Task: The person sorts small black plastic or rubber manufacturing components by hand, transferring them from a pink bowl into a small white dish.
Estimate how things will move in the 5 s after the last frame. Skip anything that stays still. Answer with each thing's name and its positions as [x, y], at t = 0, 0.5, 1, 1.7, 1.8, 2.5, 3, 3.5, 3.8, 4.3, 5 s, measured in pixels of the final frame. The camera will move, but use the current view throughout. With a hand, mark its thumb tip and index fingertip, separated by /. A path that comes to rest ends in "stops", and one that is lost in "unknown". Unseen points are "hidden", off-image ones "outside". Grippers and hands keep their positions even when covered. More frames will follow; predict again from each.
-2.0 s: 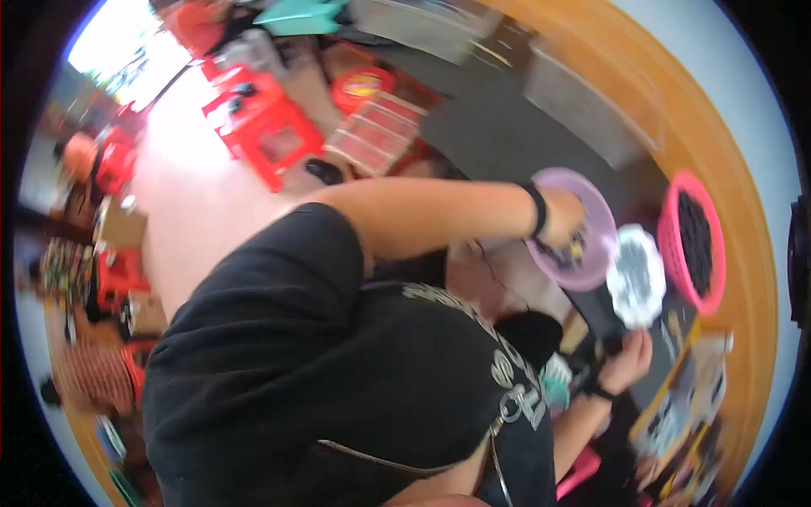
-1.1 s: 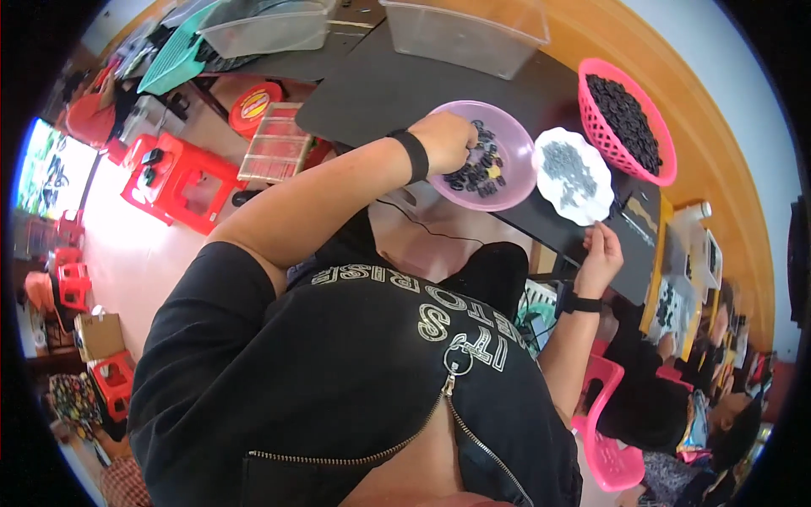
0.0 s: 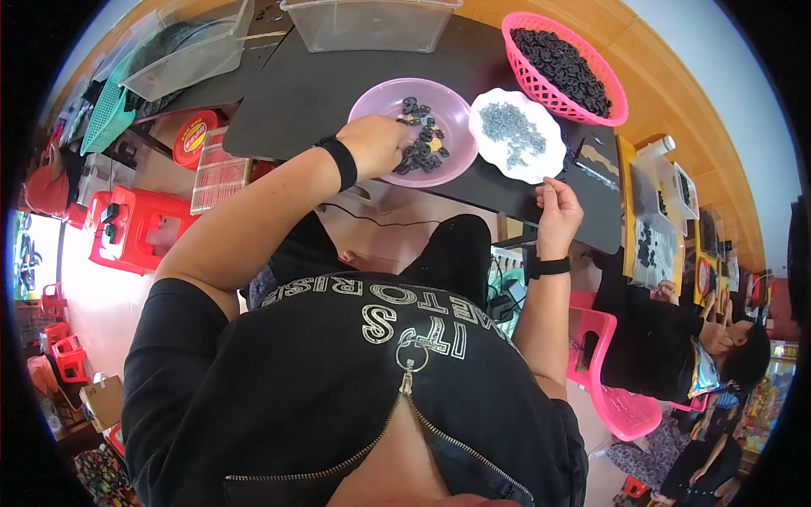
left hand: [393, 145]/[402, 142] [394, 140]/[406, 133] [384, 110]/[392, 100] [378, 141]/[381, 137] [380, 144]/[385, 138] [393, 150]/[398, 148] [402, 150]/[403, 151] [404, 135]/[408, 141] [433, 209]/[433, 216] [434, 217]/[439, 221] [427, 233]/[445, 202]
right hand: [548, 184]/[544, 178] [551, 183]/[547, 177] [551, 184]/[547, 178] [549, 185]/[545, 179] [549, 185]/[546, 179] [549, 185]/[546, 178] [550, 186]/[547, 178] [553, 187]/[549, 180] [449, 221]/[448, 206] [439, 231]/[439, 214] [463, 221]/[463, 217]

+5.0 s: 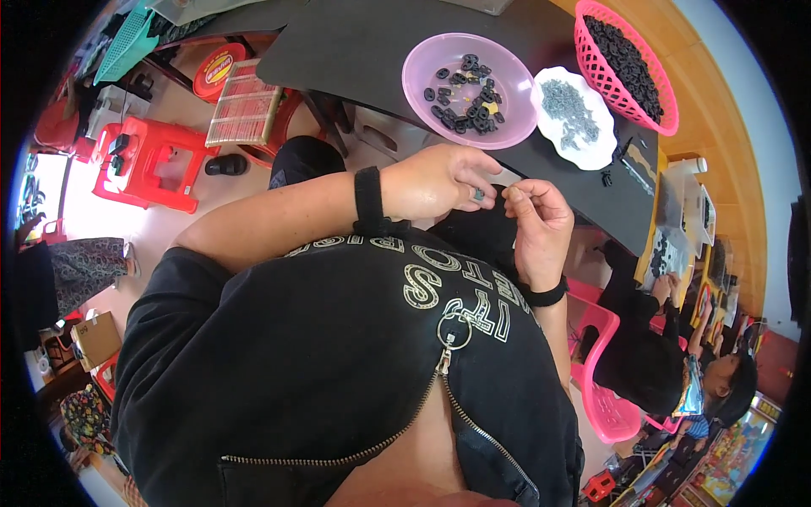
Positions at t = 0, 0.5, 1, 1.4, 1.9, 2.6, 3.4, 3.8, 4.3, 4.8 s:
small black oval plastic part: [478, 194] [476, 194] [483, 196] [479, 199] [482, 200] [490, 186] [516, 191] [512, 192] [504, 193] [496, 193]
left hand: [476, 195]/[497, 167] [467, 201]/[501, 165] [478, 192]/[490, 178] [474, 197]/[490, 180] [477, 200]/[491, 185] [486, 180]/[492, 174] [468, 113]/[467, 107] [461, 106]/[467, 101] [490, 160]/[500, 159] [497, 167]/[504, 165]
right hand: [514, 189]/[515, 186] [486, 203]/[486, 201] [501, 193]/[499, 192] [496, 198]/[493, 197] [493, 197]/[491, 198] [501, 192]/[502, 188] [522, 193]/[523, 190] [517, 197]/[520, 196] [511, 195]/[512, 193] [504, 197]/[507, 193]

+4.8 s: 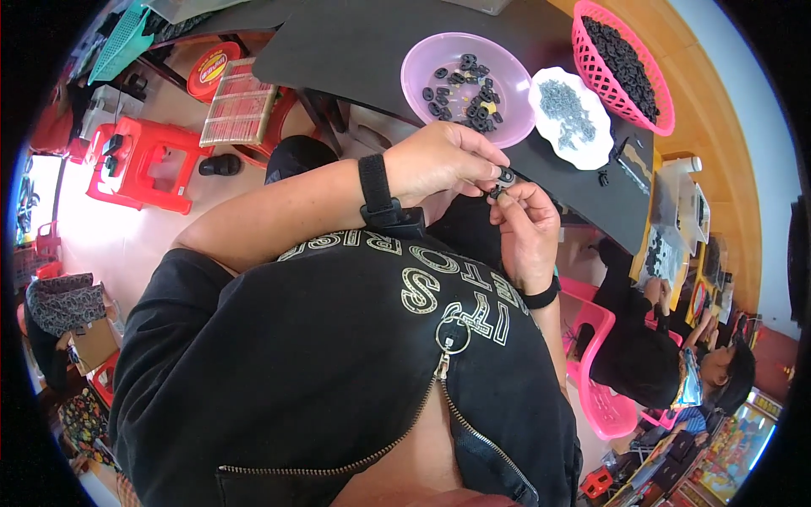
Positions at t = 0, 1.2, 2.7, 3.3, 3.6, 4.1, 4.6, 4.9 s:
small black oval plastic part: [506, 175] [503, 170] [502, 174] [503, 177] [503, 182] [502, 191] stops
left hand: [497, 166]/[503, 164] [494, 164]/[500, 157] [494, 174]/[497, 169] [496, 175]/[499, 170] [498, 178]/[502, 175] [498, 183]/[499, 179] [496, 185]/[493, 184] [494, 187]/[492, 186]
right hand: [502, 196]/[505, 193] [493, 194]/[508, 185] [493, 191]/[506, 184] [503, 192]/[509, 187] [503, 194]/[512, 186] [489, 204]/[504, 177] stops

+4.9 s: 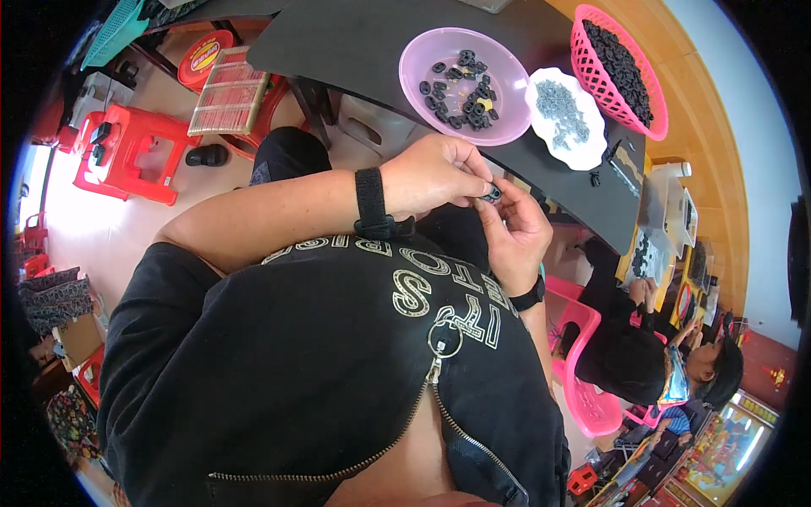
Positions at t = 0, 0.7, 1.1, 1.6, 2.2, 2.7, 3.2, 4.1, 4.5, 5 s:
small black oval plastic part: [490, 196] [492, 201] [487, 207] [491, 204] [490, 210] [487, 214] [494, 207] hidden hidden hidden
small black oval plastic part: [495, 193] [494, 198] [489, 204] [491, 202] [491, 208] [487, 213] [494, 205] hidden hidden hidden
left hand: [490, 183]/[487, 182] [487, 190]/[485, 187] [481, 196]/[480, 193] [487, 188]/[483, 194] [486, 198]/[482, 205] [483, 201]/[479, 207] [483, 180]/[483, 187] [466, 175]/[474, 174] [455, 127]/[462, 120] [459, 128]/[458, 127]
right hand: [477, 202]/[494, 180] [479, 203]/[492, 187] [475, 207]/[488, 193] [477, 208]/[491, 194] [478, 210]/[490, 193] [475, 210]/[487, 197] [479, 211]/[494, 194] [614, 127]/[624, 117] [564, 139]/[572, 131] [558, 136]/[559, 133]

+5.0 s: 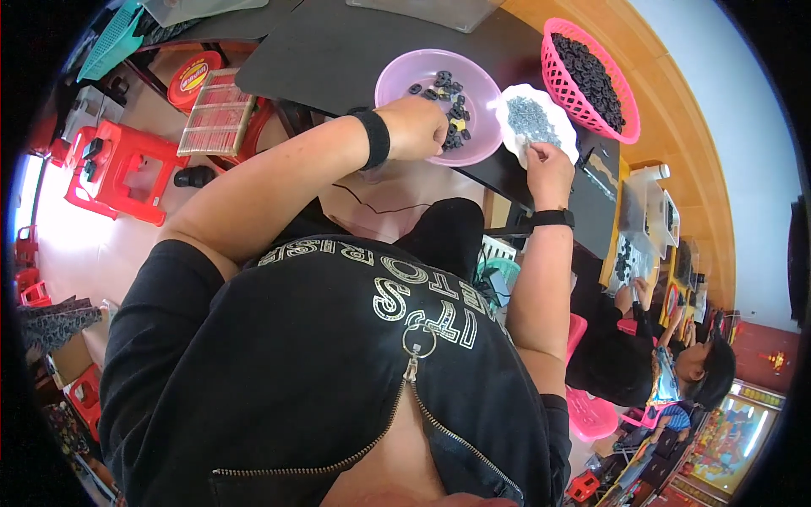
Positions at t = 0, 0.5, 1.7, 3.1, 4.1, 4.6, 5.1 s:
tiny silver metal spring: hidden [550, 164] hidden hidden [465, 178] [459, 175] [449, 167]
left hand: [434, 147]/[433, 146] [427, 91]/[431, 86] [437, 95]/[448, 92] [414, 121]/[419, 117] [452, 176]/[457, 175] [448, 177]/[452, 176] [441, 179]/[443, 179]
right hand: [531, 150]/[532, 146] [543, 149]/[545, 142] [546, 150]/[548, 146] [543, 150]/[543, 152] [476, 179]/[473, 178] [467, 177]/[463, 176] [457, 177]/[453, 178]

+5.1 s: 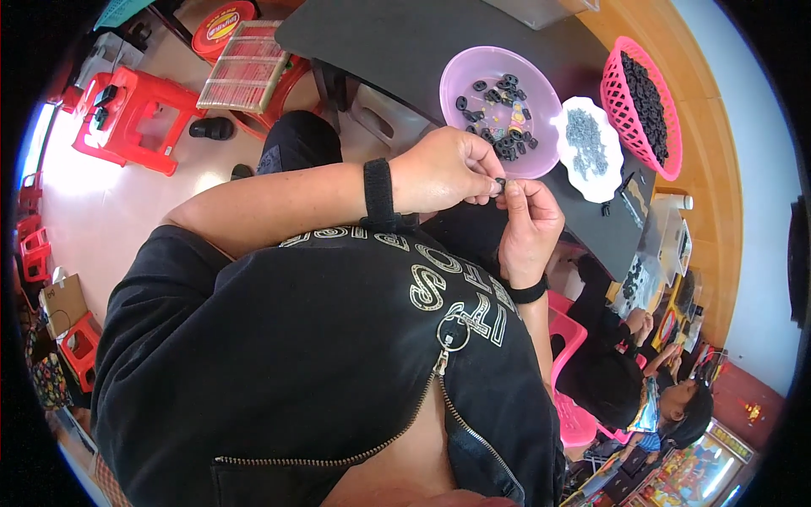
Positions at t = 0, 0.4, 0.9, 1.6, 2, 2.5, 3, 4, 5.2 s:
small black oval plastic part: [499, 185] [494, 181] [481, 151] [489, 159] [498, 170] [501, 171] [500, 182] [496, 187] [504, 187]
small black oval plastic part: hidden hidden hidden [518, 171] [504, 180] [502, 182] [519, 186] [505, 180] [508, 183]
tiny silver metal spring: [505, 173] [498, 166] [489, 156] [498, 158] [501, 164] [505, 171] [504, 181] hidden hidden
left hand: [496, 185]/[497, 184] [491, 183]/[493, 182] [477, 156]/[480, 152] [484, 161]/[487, 159] [496, 167]/[498, 169] [502, 169]/[501, 170] [497, 178]/[497, 179] [494, 186]/[494, 186] [496, 182]/[493, 190]
right hand: [511, 185]/[507, 184] [506, 178]/[498, 182] [519, 143]/[519, 133] [510, 172]/[525, 166] [499, 182]/[510, 176] [501, 191]/[509, 181] [523, 189]/[518, 179] [510, 187]/[511, 169] [488, 197]/[509, 169]

